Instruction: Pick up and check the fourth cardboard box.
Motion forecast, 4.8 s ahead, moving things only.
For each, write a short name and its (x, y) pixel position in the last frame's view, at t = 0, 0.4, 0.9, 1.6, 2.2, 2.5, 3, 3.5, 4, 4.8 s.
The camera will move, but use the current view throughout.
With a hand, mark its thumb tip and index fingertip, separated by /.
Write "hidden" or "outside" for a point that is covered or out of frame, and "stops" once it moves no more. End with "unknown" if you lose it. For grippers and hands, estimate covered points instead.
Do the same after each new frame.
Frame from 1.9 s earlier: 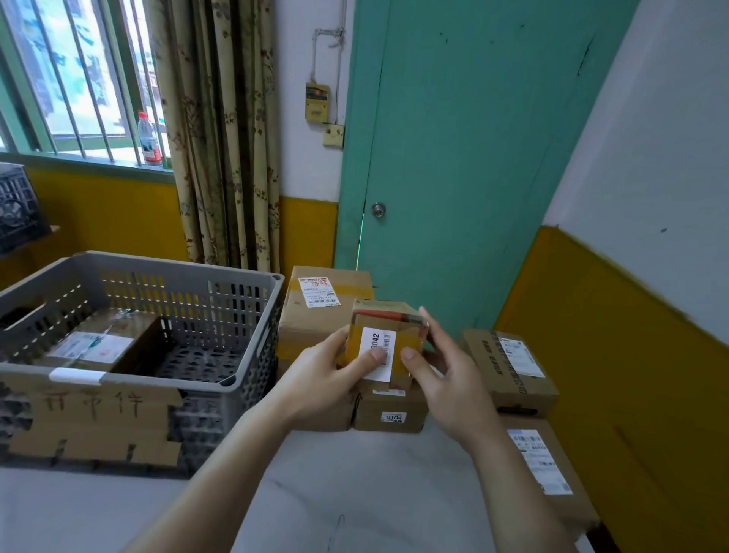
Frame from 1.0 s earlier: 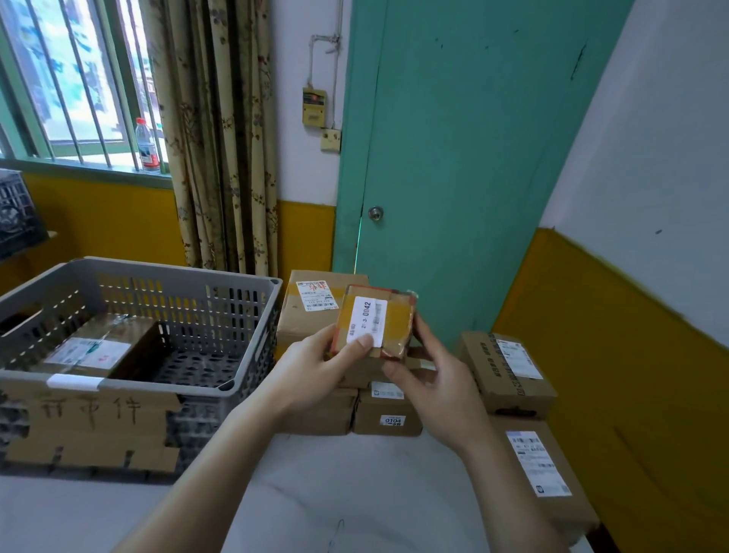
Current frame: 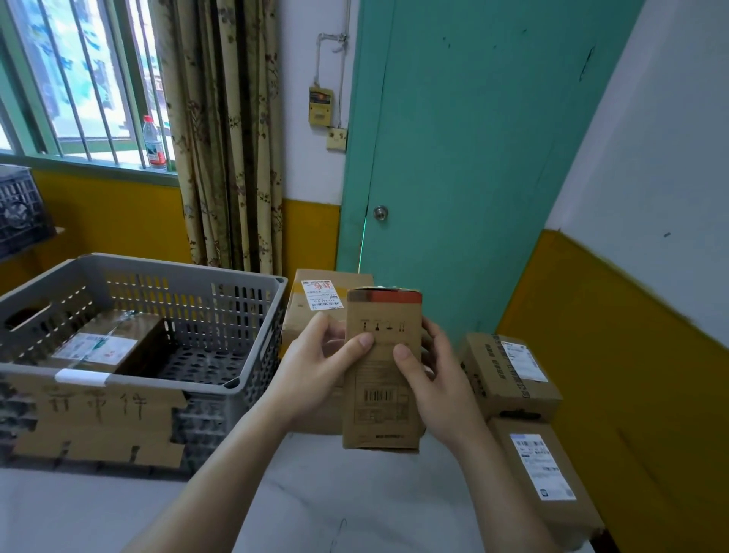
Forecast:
small narrow cardboard box with red stripe: (383, 367) (391, 358) (387, 348) (376, 344) (388, 351) (384, 344) (393, 371) (396, 386) (400, 371) (379, 371)
left hand: (371, 337)/(348, 339) (375, 355)/(360, 333) (373, 346)/(362, 327) (353, 313)/(360, 316) (382, 360)/(378, 332) (375, 344)/(368, 337) (383, 352)/(370, 361) (384, 360)/(359, 358) (383, 381)/(369, 337) (369, 353)/(358, 329)
right hand: (398, 338)/(409, 313) (407, 335)/(410, 312) (405, 346)/(397, 330) (391, 372)/(404, 322) (405, 367)/(405, 341) (396, 373)/(400, 335) (422, 353)/(421, 378) (425, 362)/(415, 357) (413, 373)/(412, 345) (394, 364)/(405, 344)

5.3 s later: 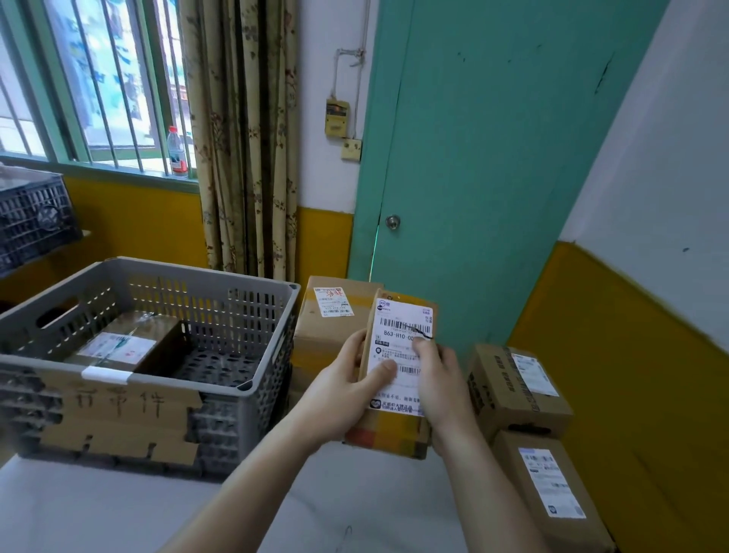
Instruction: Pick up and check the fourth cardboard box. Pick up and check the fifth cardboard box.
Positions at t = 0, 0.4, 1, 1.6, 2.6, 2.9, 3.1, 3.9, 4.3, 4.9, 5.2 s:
small narrow cardboard box with red stripe: (394, 373) (392, 341) (293, 307) (198, 298) (191, 353) stops
left hand: (391, 357)/(376, 322) (386, 324)/(372, 307) (275, 285)/(272, 294) (181, 276)/(190, 285) (174, 334)/(176, 341) (177, 335)/(178, 344) (182, 328)/(185, 337) (200, 281)/(198, 293) (241, 270)/(242, 279) (320, 304)/(306, 306) (313, 320)/(299, 321)
right hand: (411, 338)/(410, 346) (409, 309)/(396, 324) (312, 287)/(298, 293) (216, 282)/(214, 295) (207, 350)/(199, 352) (208, 353)/(200, 355) (206, 350)/(202, 357) (217, 303)/(226, 308) (272, 279)/(278, 283) (378, 315)/(395, 313) (369, 328)/(391, 329)

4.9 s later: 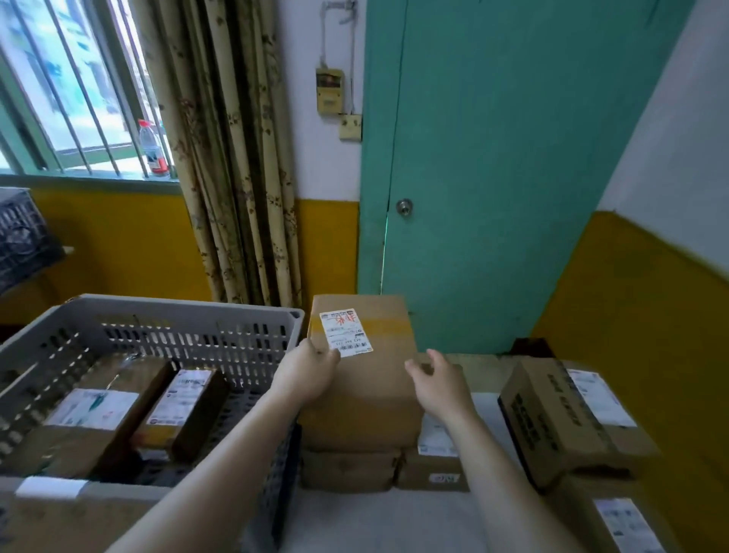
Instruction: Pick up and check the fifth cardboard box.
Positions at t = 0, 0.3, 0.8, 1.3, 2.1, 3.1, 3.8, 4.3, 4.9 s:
large cardboard box with yellow tape and red-marked label: (361, 367) (362, 365) (380, 350) (417, 393) (497, 450) outside outside outside (462, 543)
left hand: (332, 345)/(314, 344) (325, 363)/(307, 363) (342, 352)/(321, 345) (367, 423)/(324, 366) (465, 486)/(416, 437) outside/(344, 552) outside/(379, 531) outside/(361, 537) (362, 550)/(358, 502)
right hand: (407, 353)/(426, 342) (397, 368)/(422, 359) (432, 361)/(457, 341) (487, 434)/(498, 418) (612, 498)/(593, 475) outside outside/(615, 543) outside/(595, 543) outside

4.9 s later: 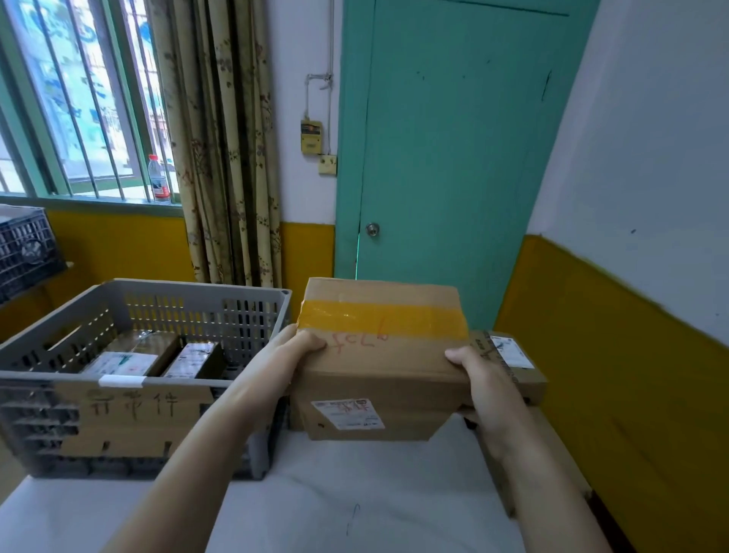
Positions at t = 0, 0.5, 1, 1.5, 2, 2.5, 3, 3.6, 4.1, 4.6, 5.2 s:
large cardboard box with yellow tape and red-marked label: (383, 357) (380, 353) (380, 364) (377, 366) (377, 346) (376, 344) (375, 357) (390, 357) (391, 352) (382, 356) (382, 354)
left hand: (329, 338)/(327, 335) (332, 335)/(320, 324) (338, 341)/(329, 318) (304, 299)/(308, 317) (326, 335)/(328, 327) (332, 328)/(302, 335) (335, 325)/(312, 315) (352, 340)/(326, 313) (353, 337)/(323, 307) (346, 337)/(313, 294) (340, 323)/(314, 320)
right hand: (445, 348)/(432, 363) (432, 343)/(430, 336) (435, 337)/(437, 326) (456, 325)/(441, 320) (434, 360)/(439, 347) (422, 351)/(419, 352) (410, 345)/(422, 347) (402, 340)/(475, 341) (401, 339)/(477, 336) (409, 331)/(451, 330) (410, 344)/(436, 331)

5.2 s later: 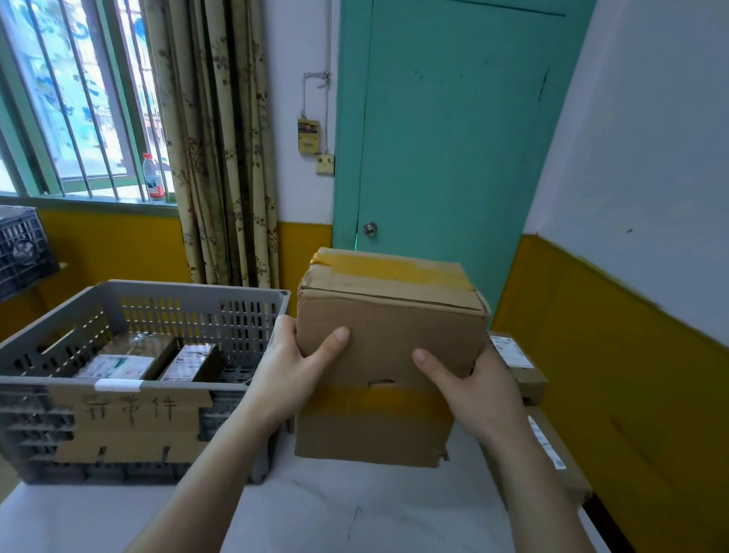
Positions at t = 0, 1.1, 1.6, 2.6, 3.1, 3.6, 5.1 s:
large cardboard box with yellow tape and red-marked label: (387, 357) (385, 366) (386, 372) (392, 375) (392, 358) (390, 342) (366, 341)
left hand: (345, 326)/(317, 322) (339, 326)/(331, 334) (343, 328)/(335, 332) (344, 333)/(333, 331) (336, 345)/(329, 331) (332, 342)/(324, 330) (305, 343)/(308, 343)
right hand: (416, 347)/(442, 334) (447, 341)/(438, 340) (441, 343)/(430, 345) (440, 350)/(450, 338) (457, 366)/(451, 357) (449, 365)/(452, 359) (451, 355)/(447, 335)

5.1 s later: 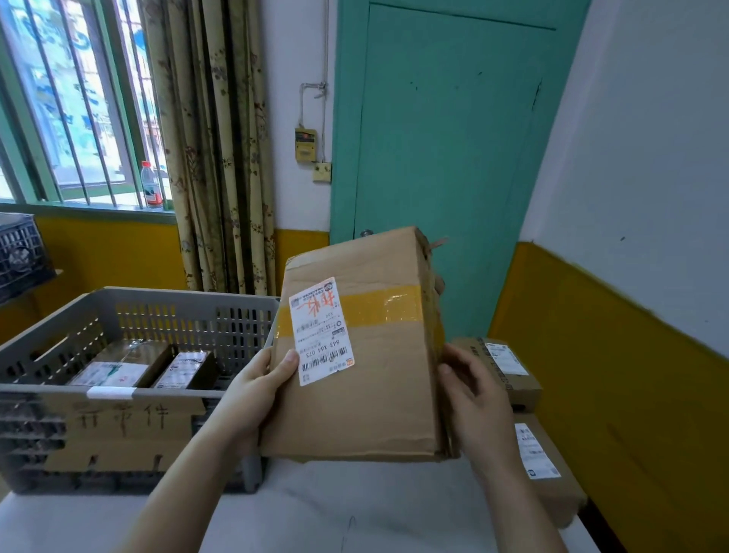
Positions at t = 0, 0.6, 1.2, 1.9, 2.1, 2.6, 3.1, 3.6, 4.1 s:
large cardboard box with yellow tape and red-marked label: (358, 348) (375, 345) (398, 344) (392, 327) (396, 328) (388, 343) (392, 356) (396, 381) (392, 391)
left hand: (297, 350)/(300, 350) (317, 350)/(309, 332) (392, 395)/(347, 320) (371, 366)/(343, 314) (370, 365)/(345, 318) (369, 354)/(360, 329) (371, 369)/(355, 336) (371, 351)/(351, 331) (376, 364)/(366, 333)
right hand: (441, 362)/(437, 342) (436, 359)/(436, 340) (426, 369)/(440, 343) (408, 375)/(428, 332) (408, 366)/(422, 341) (413, 356)/(420, 347) (423, 353)/(432, 349) (420, 355)/(419, 359) (422, 342)/(425, 334)

